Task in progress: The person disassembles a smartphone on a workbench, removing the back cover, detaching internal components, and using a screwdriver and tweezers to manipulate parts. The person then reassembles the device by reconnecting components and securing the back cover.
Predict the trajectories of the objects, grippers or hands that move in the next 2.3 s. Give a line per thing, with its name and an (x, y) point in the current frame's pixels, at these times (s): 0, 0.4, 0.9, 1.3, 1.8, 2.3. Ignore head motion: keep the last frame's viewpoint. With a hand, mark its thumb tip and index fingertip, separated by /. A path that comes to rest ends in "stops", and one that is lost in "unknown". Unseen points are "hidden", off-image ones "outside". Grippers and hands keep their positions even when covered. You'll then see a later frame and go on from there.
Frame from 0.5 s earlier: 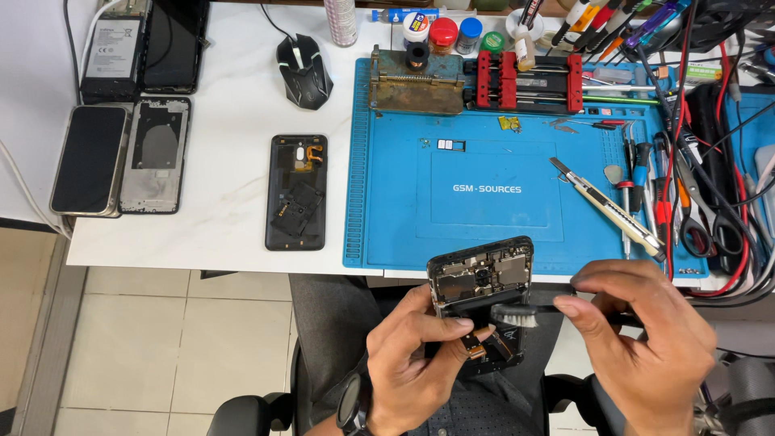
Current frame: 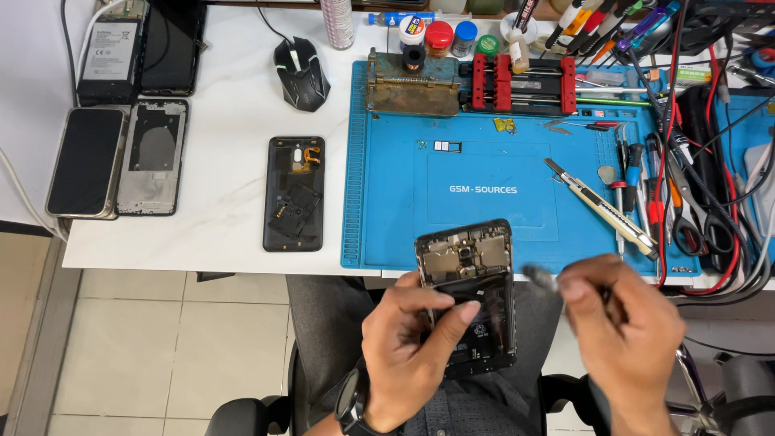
opened smartphone with exposed internals: (469, 297) (466, 290) (470, 268) (490, 229) (472, 228) (472, 228)
black cleaning toothbrush: (579, 294) (625, 144) stops
left hand: (469, 311)/(442, 306) (463, 299)/(414, 244) (452, 265)/(415, 221) (475, 254)/(443, 208) (442, 255)/(442, 213) outside
right hand: (573, 287)/(562, 286) (634, 162)/(643, 135) (486, 278)/(502, 216) (506, 229)/(529, 194) (511, 210)/(515, 199) (648, 205)/(655, 183)

